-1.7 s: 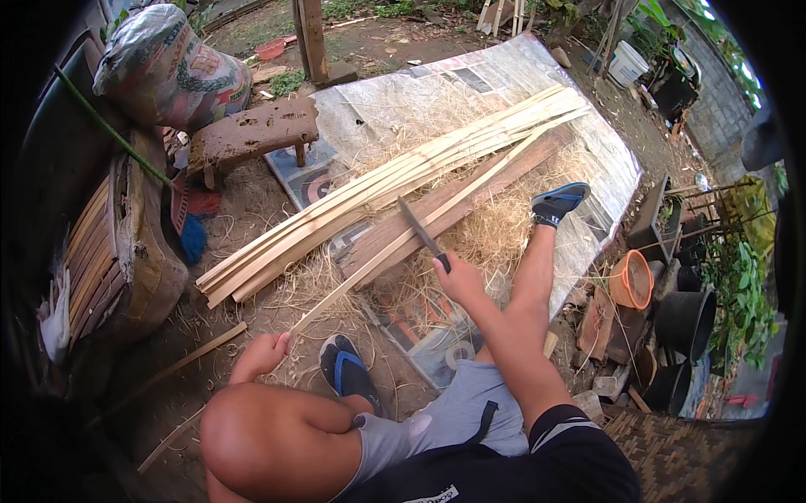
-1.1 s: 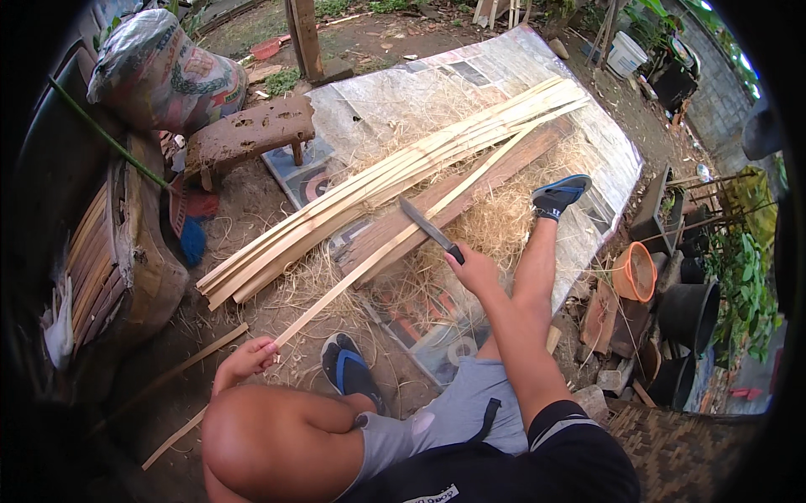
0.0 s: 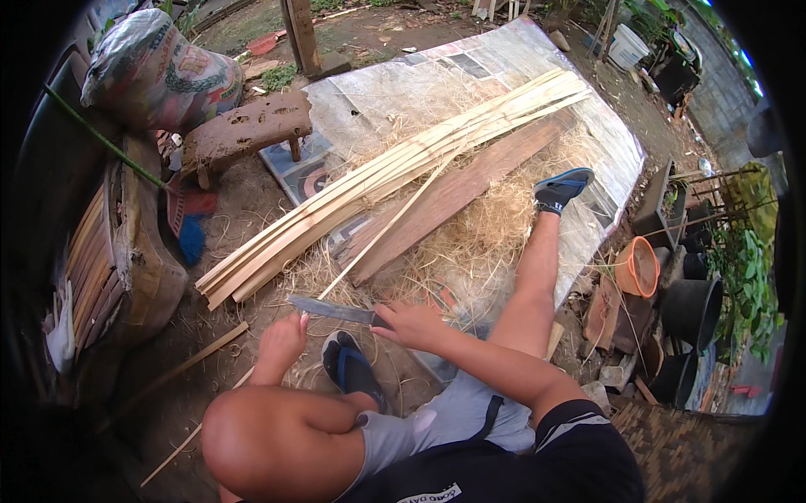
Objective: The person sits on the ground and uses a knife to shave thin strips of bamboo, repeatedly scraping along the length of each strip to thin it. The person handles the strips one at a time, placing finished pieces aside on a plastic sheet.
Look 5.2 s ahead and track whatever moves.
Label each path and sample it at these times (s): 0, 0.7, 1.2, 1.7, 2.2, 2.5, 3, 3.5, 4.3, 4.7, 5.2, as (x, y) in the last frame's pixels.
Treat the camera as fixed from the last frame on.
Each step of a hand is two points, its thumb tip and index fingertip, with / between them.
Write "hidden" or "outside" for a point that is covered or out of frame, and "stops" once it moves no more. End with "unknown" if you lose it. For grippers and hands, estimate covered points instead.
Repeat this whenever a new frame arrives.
knife with black handle: (346, 313) (379, 261) (439, 215) (435, 223) (367, 283) (443, 224) (388, 252) (408, 249) (381, 265) (483, 202) (357, 288)
thin bamboo strip: (359, 258) (353, 265) (345, 280) (337, 286) (339, 288) (334, 289) (334, 291) (327, 292) (324, 292) (300, 314) (321, 293)
left hand: (304, 320)/(294, 328) (277, 336)/(272, 345) (263, 354)/(260, 365) (256, 353)/(259, 373) (299, 336)/(290, 344) (290, 337)/(278, 344) (287, 326)/(282, 343) (264, 343)/(260, 363) (298, 327)/(284, 337) (255, 356)/(245, 364) (301, 319)/(290, 322)
right hand: (381, 317)/(392, 297) (398, 283)/(412, 275) (447, 242)/(461, 240) (443, 249)/(456, 245) (405, 289)/(415, 273) (445, 253)/(460, 251) (406, 278)/(417, 270) (430, 274)/(440, 264) (407, 290)/(419, 272) (489, 223)/(502, 224) (388, 312)/(394, 288)

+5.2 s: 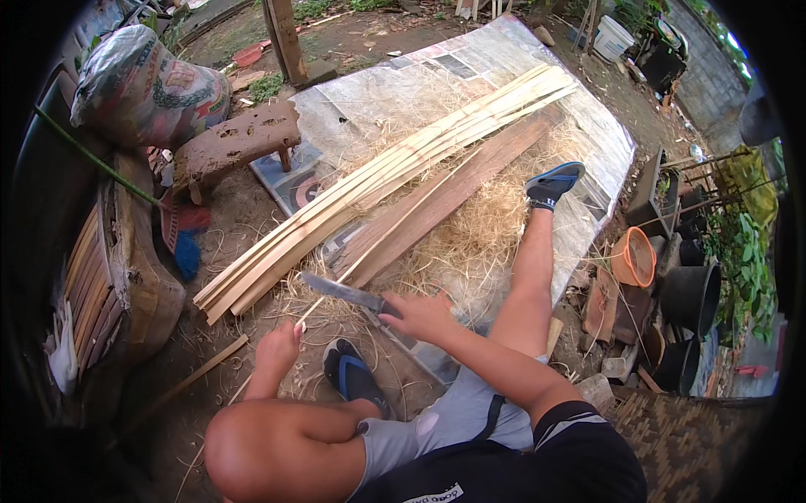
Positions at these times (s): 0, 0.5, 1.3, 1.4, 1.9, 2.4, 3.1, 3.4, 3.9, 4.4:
knife with black handle: (353, 296) (490, 200) (398, 252) (348, 311) (352, 301) (348, 306) (439, 223) (355, 302) (464, 222) (379, 266)
thin bamboo strip: (317, 303) (294, 321) (306, 316) (305, 317) (311, 310) (309, 313) (278, 344) (298, 324) (265, 356) (286, 332)
left hand: (299, 330)/(289, 333) (257, 361)/(248, 367) (278, 346)/(273, 359) (282, 344)/(278, 356) (299, 329)/(287, 334) (301, 324)/(292, 333) (245, 369)/(248, 385) (292, 330)/(287, 348) (250, 369)/(245, 386) (312, 314)/(301, 318)
right hand: (385, 318)/(390, 294) (484, 223)/(495, 229) (413, 278)/(427, 269) (387, 322)/(395, 303) (383, 319)/(389, 296) (379, 328)/(387, 308) (449, 250)/(460, 247) (386, 325)/(390, 304) (461, 246)/(471, 246) (397, 297)/(408, 284)

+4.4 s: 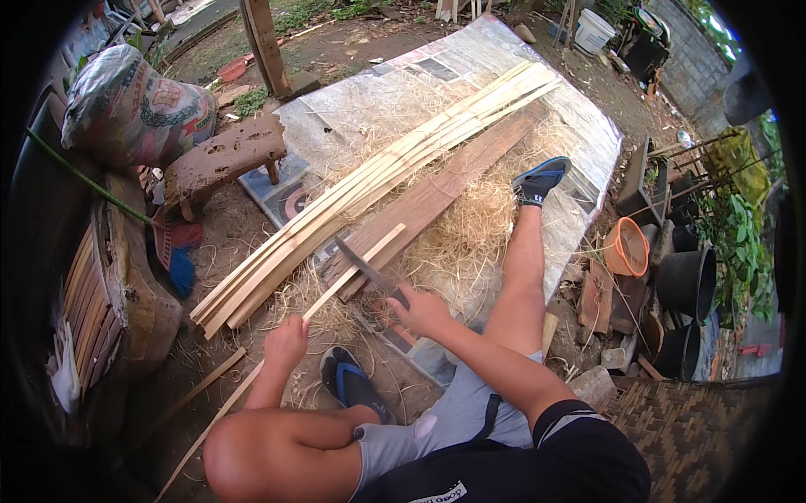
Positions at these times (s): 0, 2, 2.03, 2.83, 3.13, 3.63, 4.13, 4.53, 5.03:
knife with black handle: (371, 273) (448, 240) (447, 238) (443, 236) (443, 238) (443, 236) (439, 238) (434, 237) (453, 224)
thin bamboo strip: (282, 342) (241, 343) (237, 346) (206, 387) (186, 390) stops
thin bamboo strip: hidden hidden hidden hidden hidden hidden (371, 167) (347, 68) (463, 144)
left hand: (307, 323)/(297, 328) (271, 327)/(265, 338) (263, 332)/(257, 342) (221, 376)/(218, 382) (195, 381)/(194, 387) (204, 338)/(200, 342) (227, 288)/(215, 284) (176, 246)/(174, 266) (321, 253)/(320, 267)
right hand: (390, 302)/(401, 289) (450, 267)/(458, 260) (450, 267)/(458, 260) (449, 264)/(457, 256) (449, 266)/(457, 258) (447, 266)/(455, 258) (445, 267)/(452, 259) (437, 267)/(445, 261) (437, 265)/(448, 253)

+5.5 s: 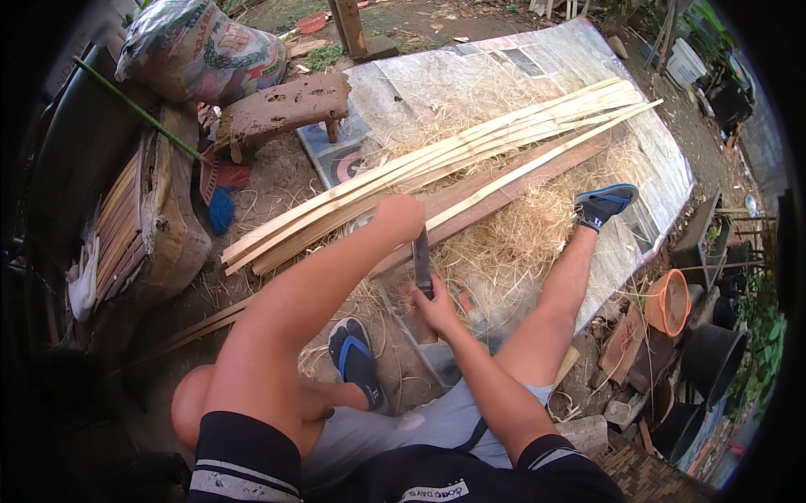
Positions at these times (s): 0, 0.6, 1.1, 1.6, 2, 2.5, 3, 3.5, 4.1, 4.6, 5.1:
knife with black handle: (422, 258) (406, 261) (386, 267) (376, 272) (390, 257) (389, 261) (392, 258) (372, 276) (413, 260) (386, 275) (520, 207)
thin bamboo strip: (516, 175) (498, 192) (491, 194) (483, 198) (488, 191) (483, 190) (485, 189) (483, 188) (486, 175) (493, 177) (486, 187)
left hand: (426, 226)/(410, 220) (475, 215)/(475, 208) (478, 201)/(468, 208) (487, 209)/(468, 203) (484, 202)/(470, 205) (484, 198)/(469, 208) (481, 200)/(467, 207) (476, 203)/(464, 203) (434, 199)/(417, 181) (349, 279)/(350, 293) (347, 284)/(340, 284)
right hand: (409, 290)/(414, 279) (401, 334)/(407, 316) (392, 339)/(394, 316) (385, 328)/(388, 316) (400, 316)/(400, 304) (397, 337)/(402, 316) (409, 335)/(407, 318) (388, 332)/(391, 312) (438, 294)/(448, 275) (430, 280)/(448, 276) (508, 235)/(519, 243)

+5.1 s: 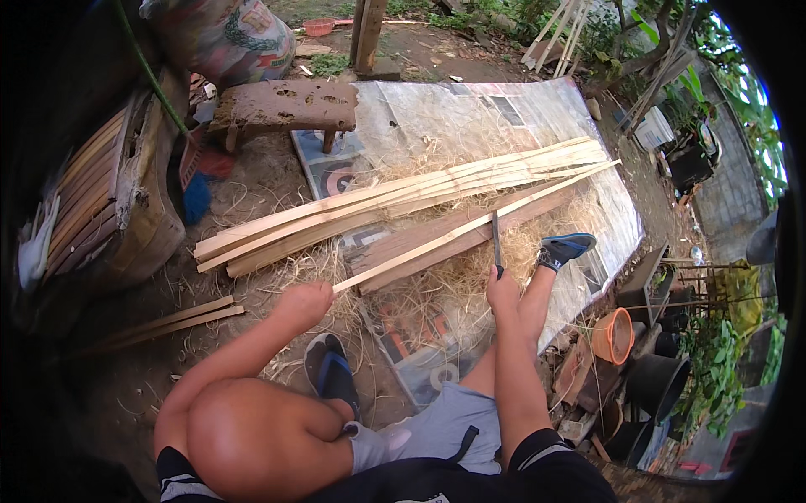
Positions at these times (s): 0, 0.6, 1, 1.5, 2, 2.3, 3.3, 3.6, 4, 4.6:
knife with black handle: (496, 244) (375, 282) (381, 280) (435, 259) (397, 275) (498, 248) (420, 256) (382, 272) (470, 252) (371, 298)
thin bamboo strip: (479, 223) (467, 221) (465, 228) (463, 232) (452, 236) (457, 237) (424, 240) (412, 253) (412, 261) (413, 254)
left hand: (331, 298)/(321, 297) (326, 293)/(319, 302) (319, 296)/(314, 311) (307, 299)/(299, 316) (321, 300)/(307, 303) (318, 297)/(305, 297) (268, 323)/(259, 332) (312, 310)/(296, 310) (302, 306)/(289, 313) (288, 303)/(279, 320)
right hand: (483, 267)/(490, 276) (409, 300)/(422, 299) (410, 303)/(423, 302) (423, 294)/(434, 292) (418, 299)/(430, 298) (489, 274)/(497, 279) (434, 289)/(446, 285) (405, 300)/(414, 294) (460, 280)/(470, 280) (400, 312)/(409, 303)

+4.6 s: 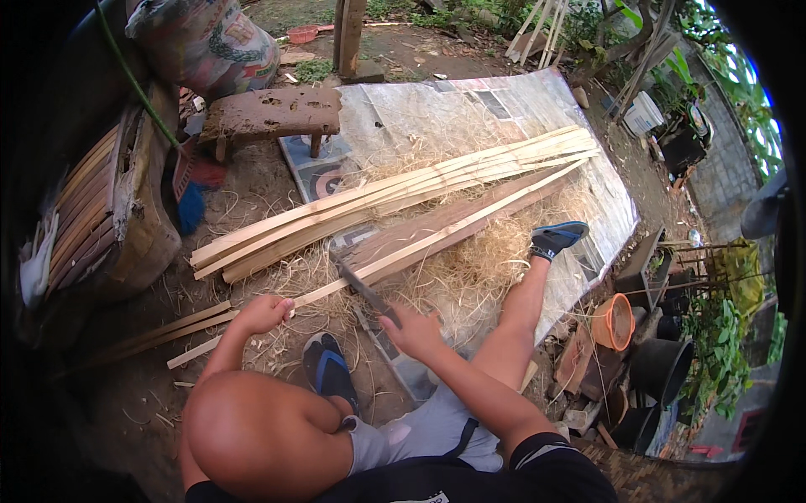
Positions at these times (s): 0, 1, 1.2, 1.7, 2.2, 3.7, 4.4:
knife with black handle: (369, 294) (469, 241) (346, 308) (373, 288) (344, 317) (384, 272) (413, 255)
thin bamboo strip: (409, 249) (403, 250) (401, 248) (404, 245) (396, 245) (377, 262) (374, 263)
left hand: (288, 302)/(279, 319) (294, 308)/(281, 312) (305, 303)/(295, 314) (301, 307)/(294, 325) (291, 311)/(284, 329) (264, 327)/(256, 346) (286, 310)/(275, 318)
right hand: (398, 308)/(408, 298) (460, 270)/(469, 274) (392, 309)/(402, 297) (395, 312)/(404, 300) (394, 307)/(405, 293) (423, 291)/(434, 287) (425, 287)/(435, 284)

